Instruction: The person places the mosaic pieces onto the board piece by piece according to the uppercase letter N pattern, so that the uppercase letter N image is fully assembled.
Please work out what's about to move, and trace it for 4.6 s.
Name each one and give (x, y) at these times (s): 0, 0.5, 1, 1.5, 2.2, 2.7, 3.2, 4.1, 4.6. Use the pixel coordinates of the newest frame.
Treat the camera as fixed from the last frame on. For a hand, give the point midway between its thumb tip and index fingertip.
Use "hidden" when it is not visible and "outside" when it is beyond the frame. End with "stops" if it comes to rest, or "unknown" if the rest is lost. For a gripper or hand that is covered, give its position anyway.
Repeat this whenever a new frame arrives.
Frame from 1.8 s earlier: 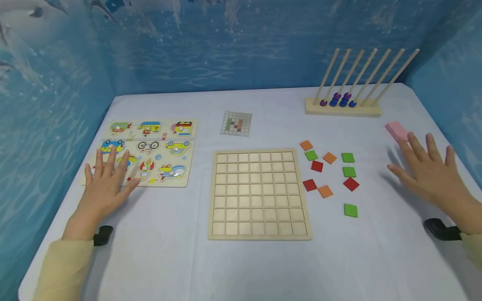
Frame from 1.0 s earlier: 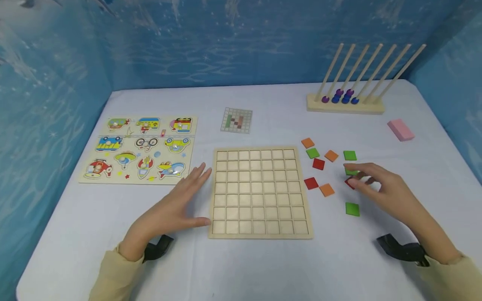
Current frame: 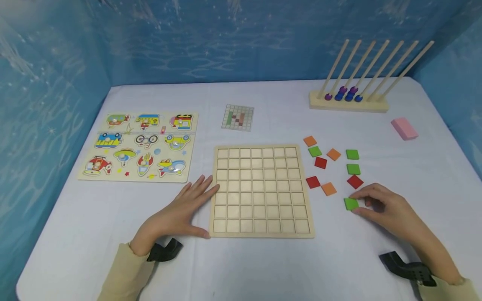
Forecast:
green square tile: (351, 203) (330, 198) (257, 201) (240, 209) (234, 212) stops
right hand: (360, 206) (337, 200) (266, 204) (247, 212) (242, 215) (248, 202) (341, 151) (364, 170) (364, 170)

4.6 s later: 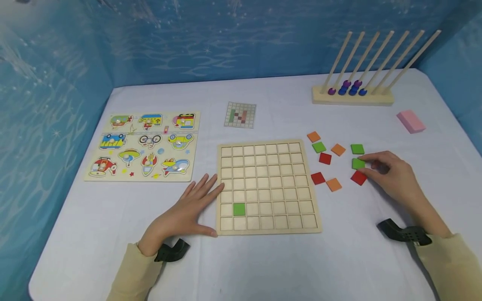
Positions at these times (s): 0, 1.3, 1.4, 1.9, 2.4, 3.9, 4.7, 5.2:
green square tile: (359, 164) (247, 187) (241, 190) (239, 195) stops
green square tile: (357, 149) (357, 149) (357, 149) (357, 149) (357, 149) (359, 149) (327, 146) (249, 171)
right hand: (369, 165) (259, 183) (253, 186) (249, 191) (258, 179) (367, 148) (334, 142) (261, 168)

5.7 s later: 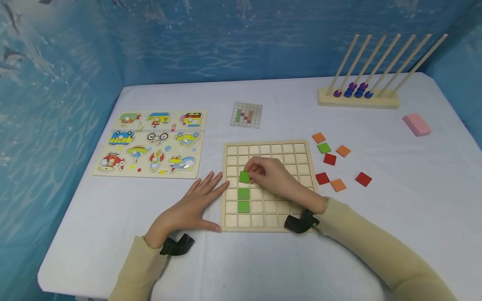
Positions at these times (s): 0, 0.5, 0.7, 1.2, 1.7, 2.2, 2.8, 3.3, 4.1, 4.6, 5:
green square tile: (324, 148) (324, 148) (324, 148) (324, 148) (324, 148) (324, 148) (326, 149) (303, 146) (243, 164) (243, 167) (243, 169)
right hand: (254, 174) (252, 178) (253, 177) (289, 154) (334, 141) (334, 147) (336, 147) (314, 143) (252, 160) (252, 163) (253, 165)

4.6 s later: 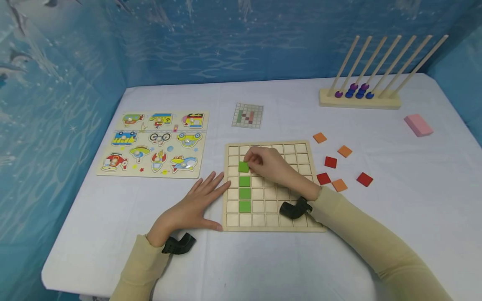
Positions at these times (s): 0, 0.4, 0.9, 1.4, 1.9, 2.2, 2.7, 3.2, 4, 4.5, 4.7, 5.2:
orange square tile: (345, 151) (345, 151) (345, 151) (345, 151) (345, 151) (345, 151) (343, 151) (344, 153) (281, 164) (280, 168) stops
right hand: (253, 163) (254, 165) (254, 166) (280, 152) (354, 144) (358, 146) (353, 152) (355, 148) (293, 161) (290, 164) (290, 166) (292, 163)

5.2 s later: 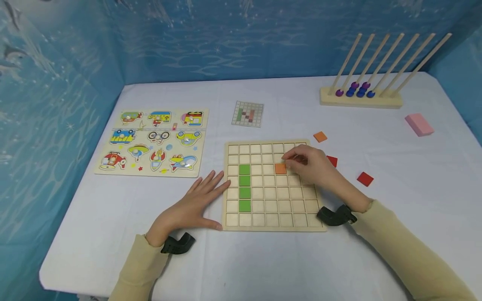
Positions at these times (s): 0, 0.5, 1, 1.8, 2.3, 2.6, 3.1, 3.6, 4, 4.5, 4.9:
orange square tile: (341, 184) (341, 184) (341, 184) (339, 184) (337, 182) (324, 169) (284, 172) (282, 179) stops
right hand: (293, 162) (338, 161) (347, 179) (347, 185) (346, 181) (333, 167) (297, 169) (293, 176) (294, 177) (304, 167) (341, 162)

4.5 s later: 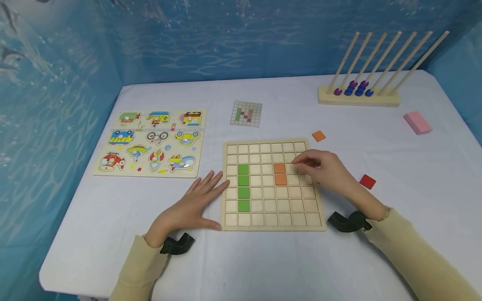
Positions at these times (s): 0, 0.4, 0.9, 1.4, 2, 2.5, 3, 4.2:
red square tile: (322, 177) (322, 177) (322, 177) (322, 178) (325, 180) (297, 171) (264, 174) (256, 180)
right hand: (302, 166) (340, 161) (334, 176) (334, 180) (337, 178) (310, 169) (277, 172) (267, 177)

